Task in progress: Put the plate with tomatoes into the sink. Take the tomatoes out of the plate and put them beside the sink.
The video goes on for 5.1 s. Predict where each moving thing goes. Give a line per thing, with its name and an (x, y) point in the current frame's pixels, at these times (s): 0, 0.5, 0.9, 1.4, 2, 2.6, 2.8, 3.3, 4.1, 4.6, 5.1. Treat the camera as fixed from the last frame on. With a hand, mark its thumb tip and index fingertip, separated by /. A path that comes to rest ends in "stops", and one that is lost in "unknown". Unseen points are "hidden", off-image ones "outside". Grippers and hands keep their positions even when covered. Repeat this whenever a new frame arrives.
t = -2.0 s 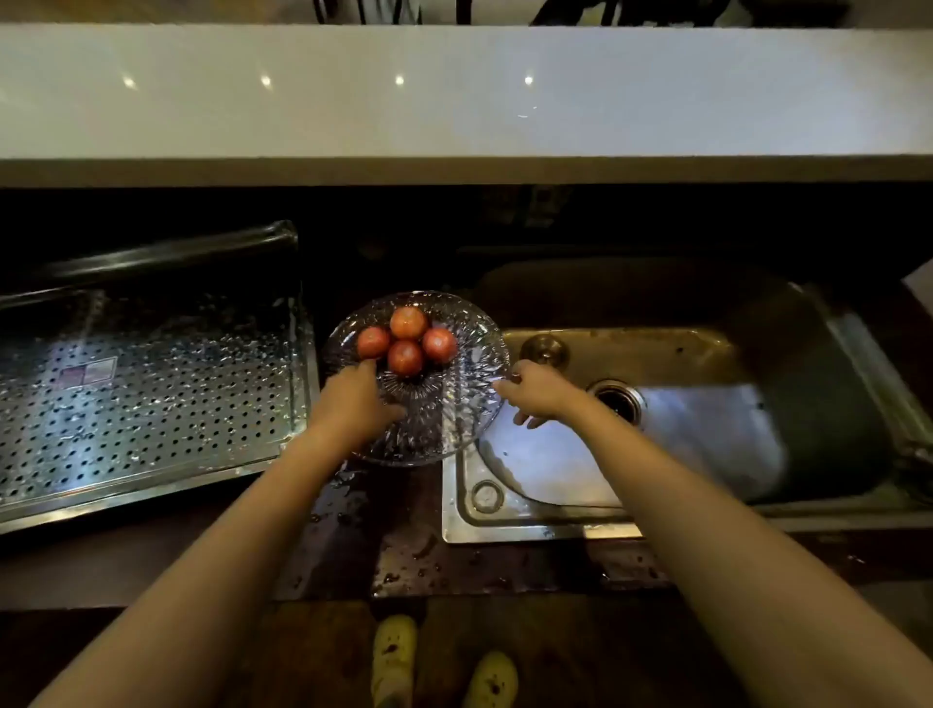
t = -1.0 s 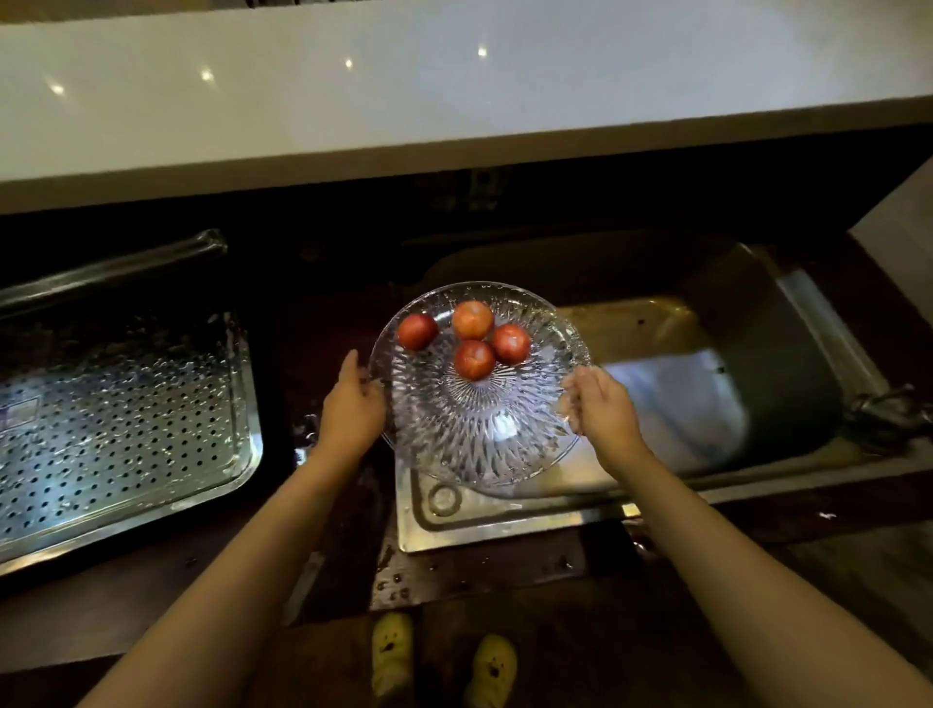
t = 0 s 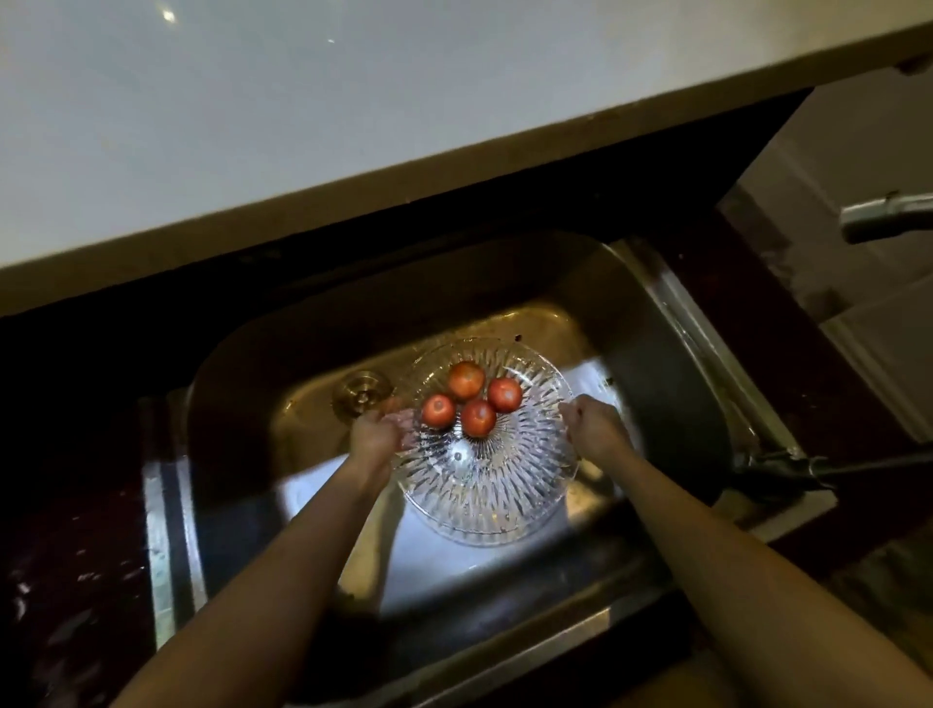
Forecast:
small red tomato: (439, 412) (433, 435) (436, 435) (415, 441) (95, 594) (79, 633) (73, 637) (68, 645) stops
orange-red tomato: (465, 380) (454, 406) (454, 407) (454, 407) (454, 407) (454, 407) (454, 407) (454, 406) (454, 406) (443, 416) (287, 523)
red tomato: (504, 394) (490, 417) (490, 415) (486, 401) (147, 505) (107, 560) stops
dark red tomato: (478, 419) (469, 440) (469, 439) (469, 439) (469, 439) (469, 439) (469, 439) (469, 439) (469, 439) (475, 440) (343, 479)
left hand: (397, 425)/(402, 407) (389, 448)/(394, 434) (445, 452)/(427, 411) (430, 458)/(414, 420) (140, 590)/(78, 570) (115, 630)/(48, 616) (120, 632)/(41, 619) (300, 506)/(268, 468) (442, 436)/(432, 405) (447, 441)/(435, 399) (305, 560)/(265, 510)
right hand: (563, 400)/(568, 418) (540, 410)/(555, 419) (497, 440)/(491, 389) (485, 420)/(483, 387) (157, 535)/(137, 478) (116, 587)/(89, 532) (120, 590)/(90, 528) (403, 443)/(399, 400) (468, 462)/(472, 425) (477, 456)/(474, 426) (351, 504)/(330, 455)

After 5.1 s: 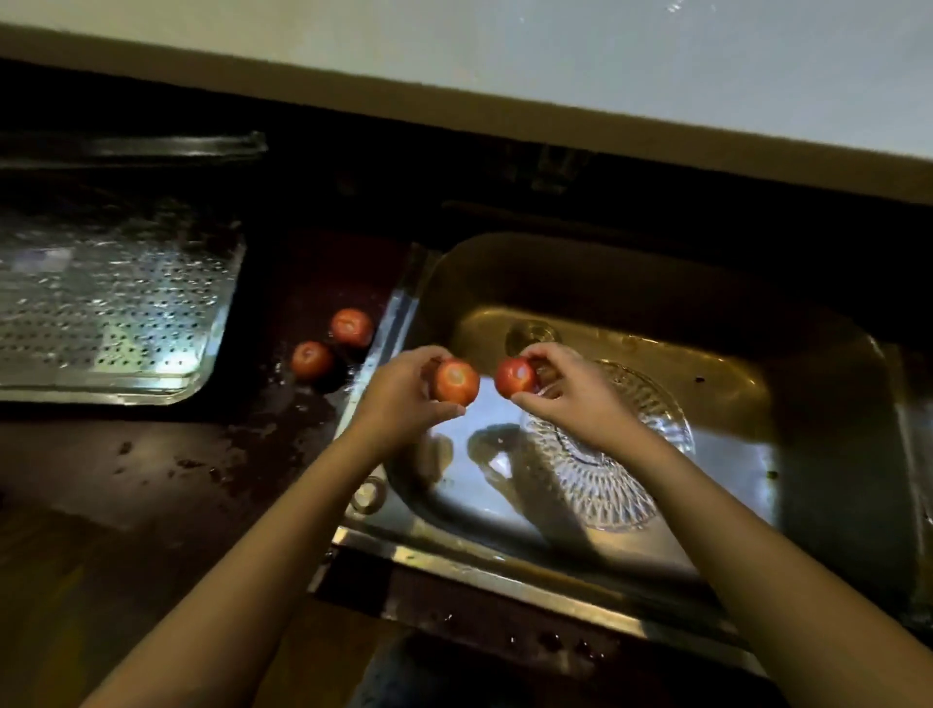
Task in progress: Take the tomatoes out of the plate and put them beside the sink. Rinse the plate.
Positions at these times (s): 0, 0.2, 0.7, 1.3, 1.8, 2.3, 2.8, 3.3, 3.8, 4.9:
clear patterned glass plate: (606, 442) (606, 442) (606, 442) (606, 442) (606, 442) (597, 442) (630, 416) (723, 419) (797, 438) (842, 452)
orange-red tomato: (455, 382) (351, 398) (287, 409) (281, 403) (269, 411) stops
dark red tomato: (515, 377) (417, 367) (320, 396) stops
left hand: (460, 412)/(453, 360) (359, 432)/(341, 384) (296, 434)/(266, 398) (285, 405)/(271, 362) (521, 423)/(507, 389) (529, 412)/(522, 403) (561, 358)/(569, 360) (607, 347)/(618, 349) (666, 361)/(681, 365) (697, 376)/(713, 378)
right hand: (512, 397)/(516, 354) (413, 390)/(417, 348) (314, 414)/(324, 372) (337, 419)/(352, 365) (638, 482)/(654, 477) (661, 483)/(673, 490) (704, 481)/(698, 491) outside outside outside

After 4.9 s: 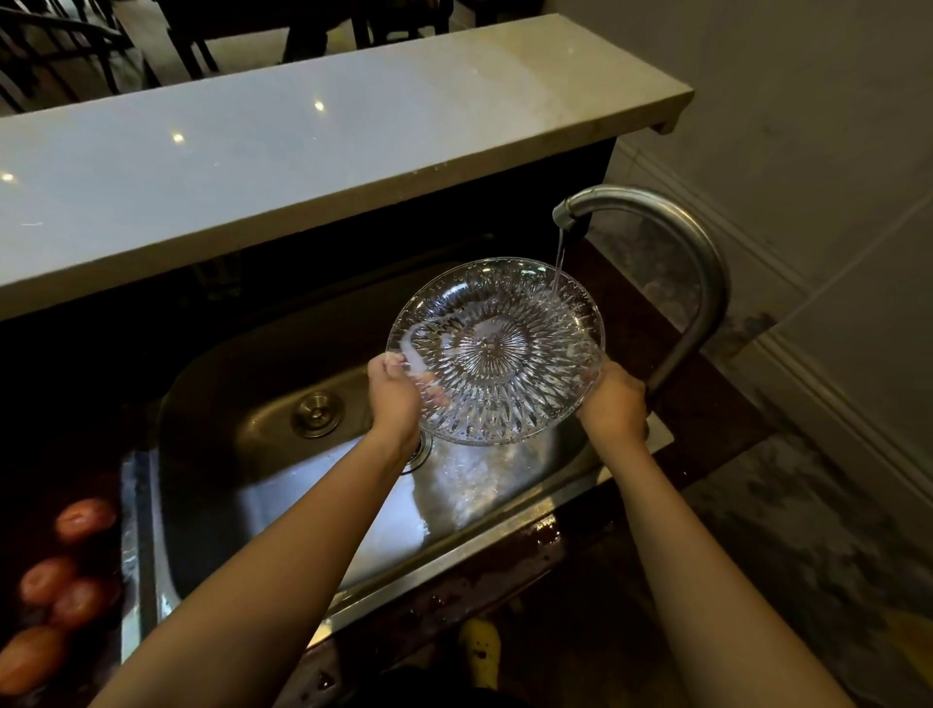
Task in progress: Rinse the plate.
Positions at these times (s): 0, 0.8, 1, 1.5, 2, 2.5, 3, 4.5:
clear patterned glass plate: (496, 350) (521, 335) (513, 334) (537, 330) (529, 298) (484, 314) (460, 301) (479, 325)
left hand: (392, 361)/(403, 356) (490, 333)/(477, 303) (571, 315)/(566, 276) (496, 318)/(492, 282) (563, 346)/(571, 297) (532, 257)/(523, 210) (369, 273)/(397, 282) (464, 298)/(450, 262)
right hand: (598, 381)/(591, 386) (609, 322)/(596, 320) (611, 309)/(598, 310) (637, 314)/(618, 311) (638, 302)/(602, 303) (608, 303)/(563, 309) (574, 272)/(540, 287) (579, 289)/(572, 270)

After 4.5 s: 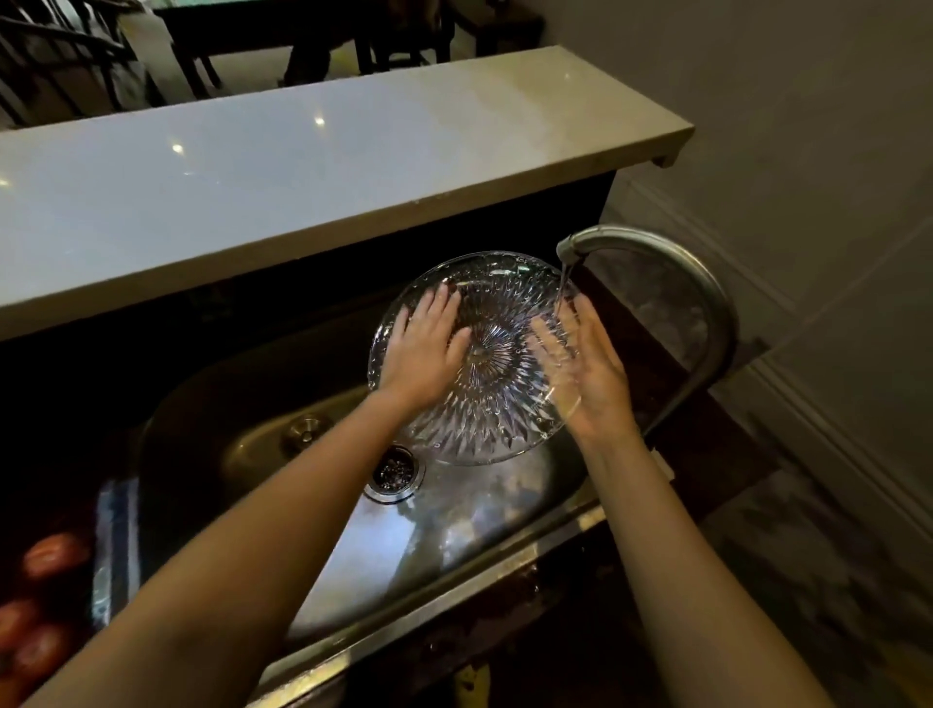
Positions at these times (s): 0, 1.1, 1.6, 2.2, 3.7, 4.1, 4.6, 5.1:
clear patterned glass plate: (478, 356) (470, 354) (488, 342) (485, 379) (508, 345) (503, 343) (491, 371) (492, 360)
left hand: (464, 327)/(449, 290) (557, 383)/(557, 331) (539, 449)/(546, 374) (440, 337)/(468, 337) (529, 278)/(514, 241) (560, 337)/(556, 292) (426, 311)/(440, 340) (450, 399)/(470, 370)
right hand: (581, 323)/(573, 302) (586, 308)/(564, 296) (601, 301)/(582, 294) (474, 294)/(497, 256) (608, 302)/(589, 324) (612, 302)/(581, 316) (596, 307)/(580, 336) (567, 311)/(507, 334)

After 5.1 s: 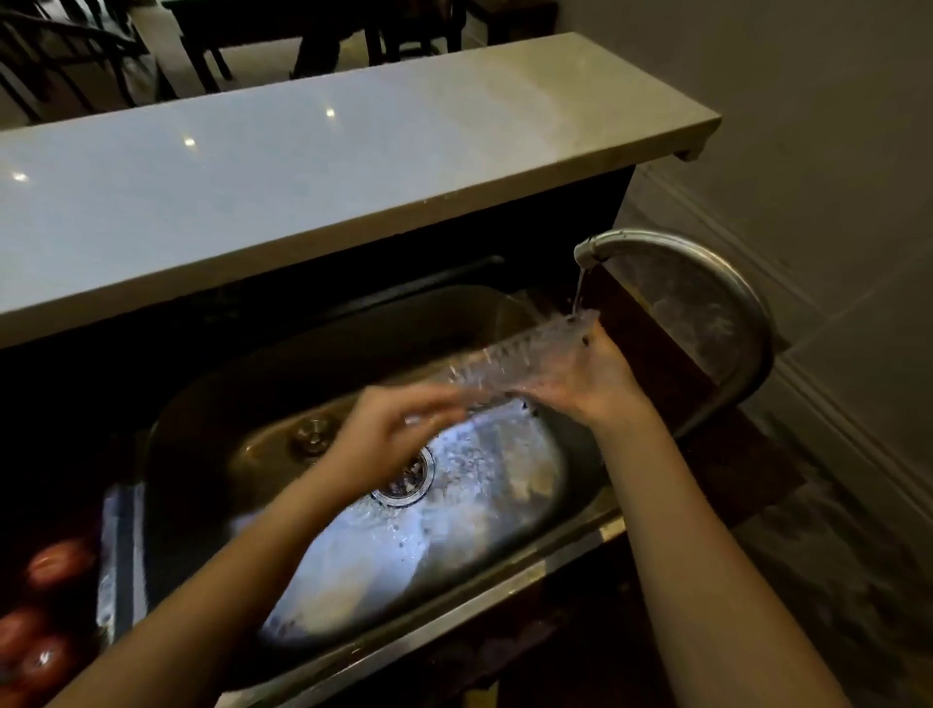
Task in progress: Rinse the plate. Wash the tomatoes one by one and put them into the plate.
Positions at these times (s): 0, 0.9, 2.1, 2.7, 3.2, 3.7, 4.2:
clear patterned glass plate: (503, 368) (480, 369) (320, 474) (321, 502) (331, 505) (310, 511) (310, 511)
left hand: (458, 412)/(480, 381) (400, 379)/(416, 364) (245, 459)/(262, 476) (200, 631)/(177, 580) (201, 652)/(179, 610) (192, 702)/(167, 645) outside/(138, 699)
right hand: (583, 315)/(519, 338) (577, 352)/(559, 356) (377, 497)/(367, 505) (387, 495)/(377, 491) (387, 516)/(401, 513) (262, 505)/(275, 478) (65, 686)/(56, 618)

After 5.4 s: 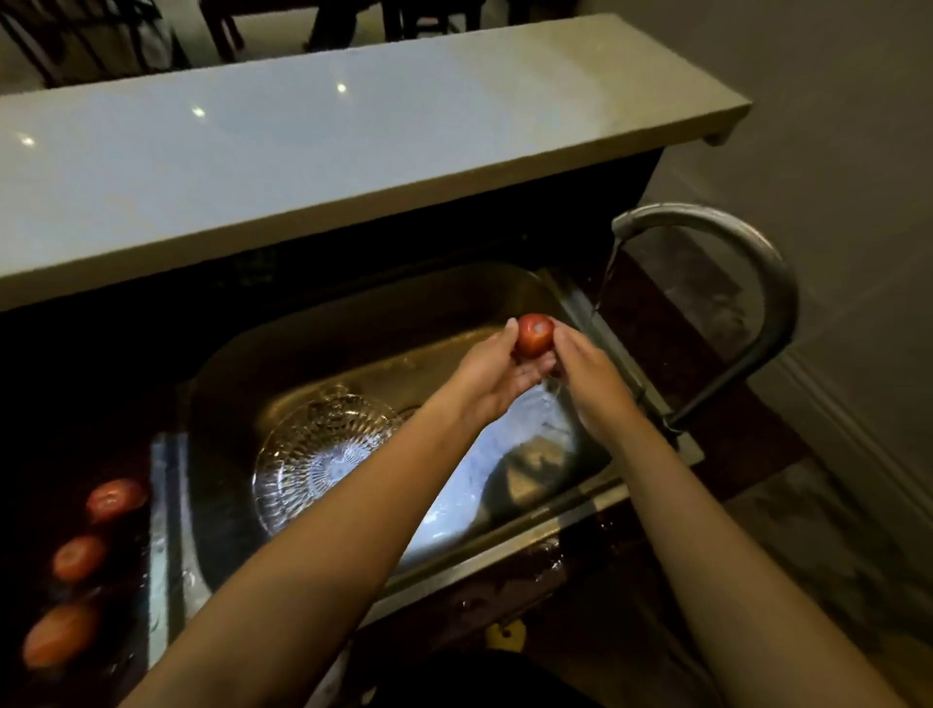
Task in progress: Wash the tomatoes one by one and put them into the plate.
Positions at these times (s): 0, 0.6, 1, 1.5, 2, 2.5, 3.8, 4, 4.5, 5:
dark red tomato: (534, 334) (580, 321) (581, 326) hidden hidden hidden (562, 310) (541, 334) (431, 406) (334, 482)
left hand: (519, 322)/(537, 332) (566, 312)/(583, 320) (571, 312)/(591, 321) (582, 287)/(583, 308) (573, 274)/(595, 297) (574, 270)/(581, 293) (553, 295)/(565, 300) (534, 318)/(550, 331) (409, 400)/(411, 399) (225, 613)/(211, 581)
right hand: (551, 330)/(531, 318) (596, 317)/(580, 300) (595, 323)/(582, 307) (577, 288)/(554, 305) (589, 275)/(568, 282) (593, 274)/(566, 285) (555, 309)/(549, 293) (529, 349)/(535, 312) (419, 429)/(426, 394) (334, 499)/(330, 465)

